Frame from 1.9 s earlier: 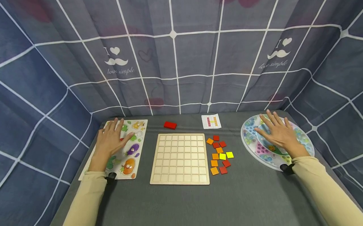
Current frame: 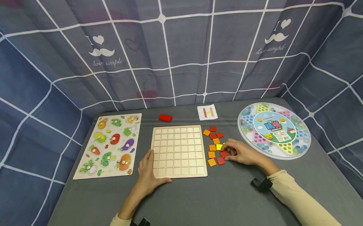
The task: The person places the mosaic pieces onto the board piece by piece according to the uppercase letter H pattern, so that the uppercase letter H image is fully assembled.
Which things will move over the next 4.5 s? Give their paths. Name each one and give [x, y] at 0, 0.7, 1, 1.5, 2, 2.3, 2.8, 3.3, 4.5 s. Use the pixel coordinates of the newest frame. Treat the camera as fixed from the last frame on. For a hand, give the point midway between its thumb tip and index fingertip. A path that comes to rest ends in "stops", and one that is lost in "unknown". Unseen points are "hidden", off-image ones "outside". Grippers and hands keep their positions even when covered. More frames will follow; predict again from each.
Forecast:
red square mosaic tile: [224, 154] [224, 153] [224, 153] [225, 154] [224, 154] [224, 154] [216, 147] [178, 132] [170, 135]
right hand: [222, 157] [223, 156] [224, 156] [224, 156] [224, 156] [224, 156] [214, 150] [177, 134] [169, 138]

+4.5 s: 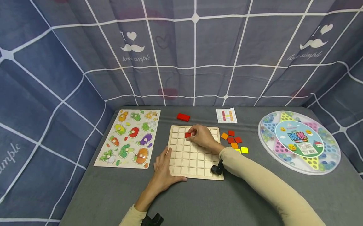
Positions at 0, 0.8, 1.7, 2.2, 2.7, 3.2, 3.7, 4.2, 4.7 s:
red square mosaic tile: [239, 167] [239, 167] [239, 167] [238, 166] [239, 166] [239, 163] [209, 146] [188, 140] [188, 141]
right hand: [186, 138] [189, 137] [238, 168] [239, 169] [239, 169] [239, 164] [209, 148] [186, 142] [186, 143]

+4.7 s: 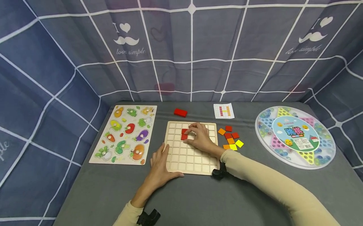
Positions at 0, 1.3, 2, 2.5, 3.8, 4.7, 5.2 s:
red square mosaic tile: [235, 136] [235, 136] [235, 136] [236, 135] [234, 135] [234, 135] [212, 132]
right hand: [183, 139] [186, 137] [231, 134] [233, 135] [232, 135] [232, 134] [210, 132]

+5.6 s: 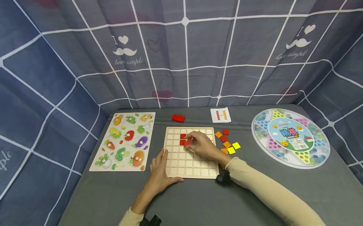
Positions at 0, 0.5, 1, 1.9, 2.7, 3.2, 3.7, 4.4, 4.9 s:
red square mosaic tile: [187, 143] [182, 148] stops
right hand: [184, 144] [179, 149] [179, 150] [179, 151] [216, 138] [222, 138] [223, 133] stops

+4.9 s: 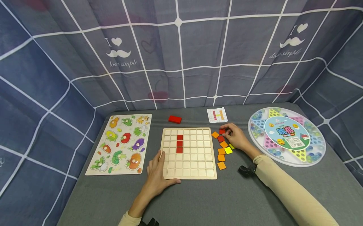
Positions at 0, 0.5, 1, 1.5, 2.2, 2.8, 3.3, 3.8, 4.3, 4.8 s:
red square mosaic tile: [222, 131] [222, 131] [222, 131] [198, 139] [180, 156] stops
right hand: [221, 132] [221, 132] [220, 131] [196, 141] [177, 159] [176, 159] [176, 159] [176, 159] [187, 153] [218, 136]

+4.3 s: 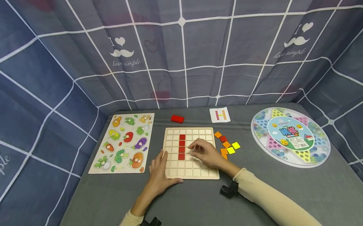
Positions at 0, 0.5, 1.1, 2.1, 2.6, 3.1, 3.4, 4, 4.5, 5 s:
red square mosaic tile: [223, 139] [223, 139] [223, 138] [224, 137] [223, 136] [205, 145] [187, 156] [182, 161] stops
right hand: [189, 153] [221, 136] [219, 138] [220, 137] [221, 137] [201, 146] [182, 159] [177, 166] stops

